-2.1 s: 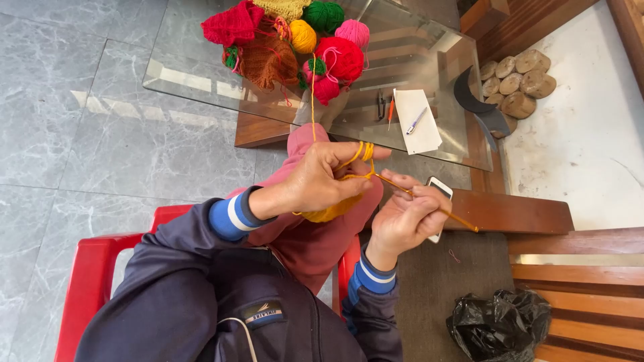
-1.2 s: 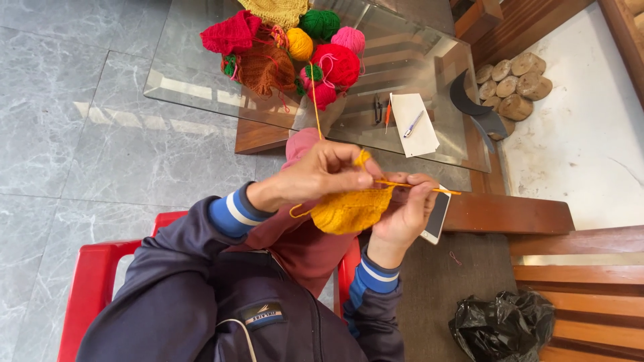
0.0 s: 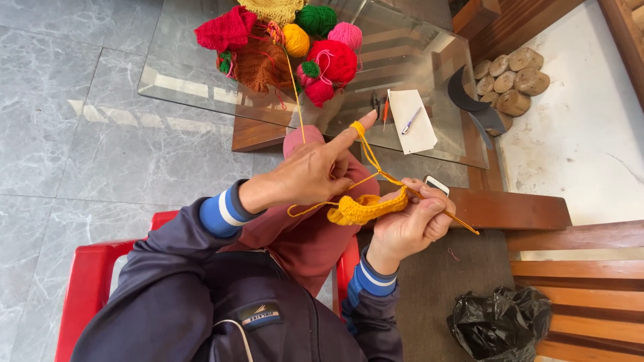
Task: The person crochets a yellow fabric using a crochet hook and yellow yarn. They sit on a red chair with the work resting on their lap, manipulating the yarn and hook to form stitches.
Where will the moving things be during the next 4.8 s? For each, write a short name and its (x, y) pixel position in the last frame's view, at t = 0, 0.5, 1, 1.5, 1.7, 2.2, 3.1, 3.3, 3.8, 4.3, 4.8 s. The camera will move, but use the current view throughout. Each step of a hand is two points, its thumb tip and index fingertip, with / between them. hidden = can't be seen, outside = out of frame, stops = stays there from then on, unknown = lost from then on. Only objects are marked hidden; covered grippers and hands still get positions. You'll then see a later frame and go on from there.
gold crochet hook: (428, 203) (423, 199) (430, 207) (431, 211) (420, 215) (413, 214) (414, 232) (421, 237) (424, 201) stops
yellow crocheted fabric: (366, 208) (361, 212) (368, 219) (371, 226) (364, 213) (362, 212) (385, 211) (381, 208) (352, 219) (345, 187) (345, 188)
left hand: (348, 184)/(370, 117) (374, 199)/(379, 122) (360, 152)/(351, 146) (377, 186)/(376, 162) (365, 184)/(333, 189) (363, 172)/(350, 92) (392, 226)/(399, 143) (405, 213)/(413, 141) (389, 213)/(405, 154) (366, 195)/(387, 166) (358, 194)/(386, 150)
right hand: (441, 205)/(427, 201) (434, 200)/(421, 197) (445, 213)/(426, 208) (447, 215)/(429, 210) (433, 216)/(416, 210) (420, 212)/(402, 200) (413, 245)/(418, 230) (424, 252)/(423, 232) (443, 210)/(427, 196) (442, 199)/(420, 195) (439, 196)/(418, 192)

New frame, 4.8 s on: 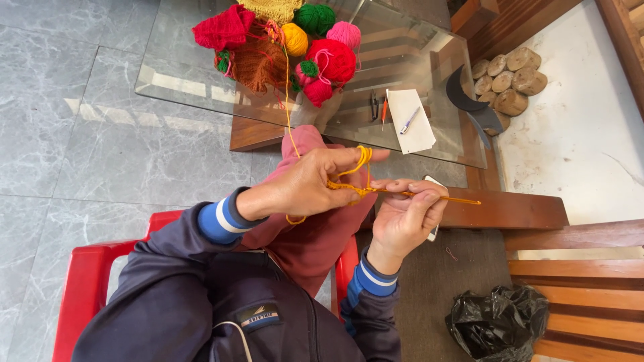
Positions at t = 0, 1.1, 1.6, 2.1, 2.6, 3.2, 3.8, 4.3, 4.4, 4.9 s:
gold crochet hook: (423, 196) (407, 187) (414, 189) (417, 195) (400, 212) (395, 211) (406, 196) (416, 197) (411, 197) (410, 207)
yellow crocheted fabric: (344, 188) (349, 222) (327, 195) (333, 187) (324, 208) (330, 206) (332, 211) (359, 196) (353, 200) (351, 200)
left hand: (358, 194)/(386, 150) (386, 205)/(388, 142) (357, 192)/(380, 147) (356, 190)/(371, 180) (363, 182)/(374, 146) (361, 184)/(368, 137) (365, 190)/(380, 158) (359, 176)/(344, 182) (359, 169)/(337, 164) (369, 218)/(390, 145)
right hand: (439, 196)/(417, 193) (420, 194)/(403, 182) (435, 190)/(414, 187) (431, 194)/(411, 190) (405, 207)/(392, 197) (398, 219)/(387, 200) (417, 197)/(396, 193) (429, 201)/(409, 198) (425, 199)/(407, 197) (422, 211)/(406, 203)

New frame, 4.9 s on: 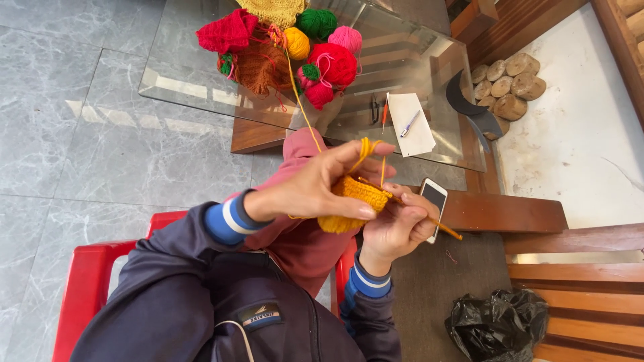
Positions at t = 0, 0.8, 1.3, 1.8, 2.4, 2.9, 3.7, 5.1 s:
gold crochet hook: (411, 208) (414, 210) (429, 211) (414, 203) (408, 215) (401, 216) (415, 228) (401, 241)
yellow crocheted fabric: (352, 201) (338, 204) (329, 208) (350, 219) (356, 224) (339, 217) (340, 222) (326, 231)
left hand: (371, 218)/(391, 147) (376, 184)/(383, 143) (367, 190)/(375, 165) (380, 200)/(374, 120) (386, 210)/(368, 108) (387, 200)/(386, 121) (375, 194)/(381, 126) (353, 192)/(387, 156)
right hand: (423, 212)/(407, 204) (426, 218)/(412, 203) (444, 216)/(425, 208) (425, 208)/(411, 200) (411, 213)/(402, 205) (398, 214)/(396, 204) (427, 237)/(410, 220) (405, 256)/(400, 233)

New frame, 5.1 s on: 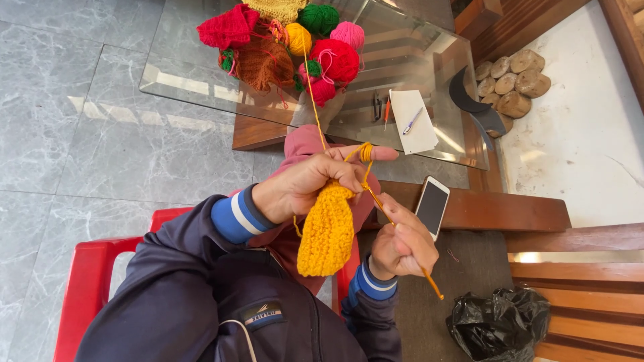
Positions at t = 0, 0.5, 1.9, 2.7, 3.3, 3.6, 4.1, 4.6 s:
gold crochet hook: (402, 240) (397, 243) (427, 205) (425, 193) (432, 209) (429, 210) (427, 208) (417, 194)
yellow crocheted fabric: (327, 230) (317, 228) (347, 221) (344, 220) (341, 218) (338, 217) (336, 216) (346, 216)
left hand: (354, 191)/(389, 155) (349, 192)/(388, 164) (382, 194)/(386, 132) (379, 196)/(371, 117) (377, 195)/(370, 110) (374, 190)/(371, 114) (373, 186)/(376, 125) (378, 191)/(367, 119)
right hand: (406, 256)/(401, 233) (394, 258)/(394, 236) (438, 213)/(422, 205) (445, 199)/(425, 192) (446, 216)/(430, 206) (443, 217)/(426, 205) (437, 215)/(420, 205) (433, 200)/(415, 192)

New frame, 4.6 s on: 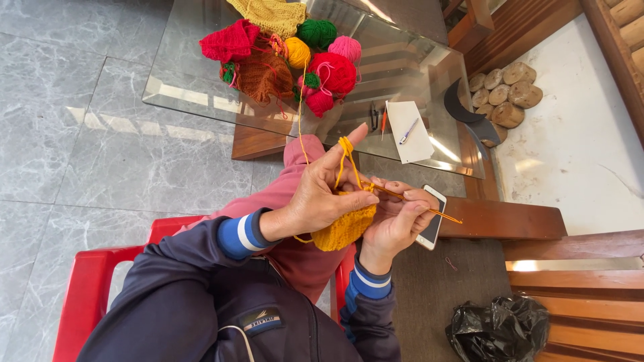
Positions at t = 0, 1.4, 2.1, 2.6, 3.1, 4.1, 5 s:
gold crochet hook: (413, 202) (417, 201) (410, 202) (394, 206) (415, 203) (367, 212) (414, 211)
yellow crocheted fabric: (343, 224) (356, 206) (336, 229) (336, 233) (312, 223) (317, 224) (320, 225)
left hand: (375, 200)/(363, 130) (335, 173)/(366, 123) (379, 209)/(382, 130) (379, 211)/(376, 136) (360, 207)/(377, 150) (358, 189)/(362, 138) (363, 202)/(378, 160)
right hand: (428, 208)/(410, 200) (434, 206)/(419, 196) (428, 210)/(415, 197) (387, 206)/(393, 193) (431, 206)/(411, 200) (358, 208)/(363, 197) (427, 217)/(409, 208)

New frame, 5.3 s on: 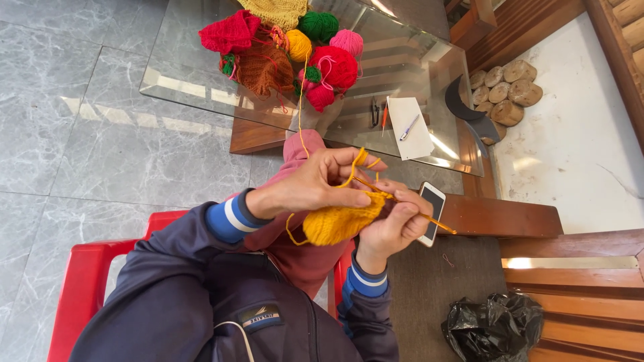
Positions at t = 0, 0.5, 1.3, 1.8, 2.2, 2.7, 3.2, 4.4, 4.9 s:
gold crochet hook: (404, 205) (411, 204) (433, 225) (398, 214) (403, 208) (408, 216) (420, 234) (414, 212) (386, 205)
yellow crocheted fabric: (340, 219) (348, 206) (354, 239) (357, 215) (351, 221) (344, 220) (334, 218) (354, 217) (342, 220)
left hand: (369, 203)/(386, 165) (358, 159)/(339, 156) (371, 184)/(342, 193) (395, 199)/(398, 146) (392, 207)/(400, 139) (380, 197)/(389, 142) (369, 194)/(390, 162) (377, 226)/(363, 118) (377, 193)/(354, 113)
right hand: (418, 209)/(400, 202) (422, 204)/(406, 203) (443, 227)/(422, 225) (393, 205)/(396, 197) (406, 212)/(398, 197) (406, 214)/(396, 197) (429, 241)/(415, 226) (425, 212)/(411, 210) (382, 197)/(383, 187)

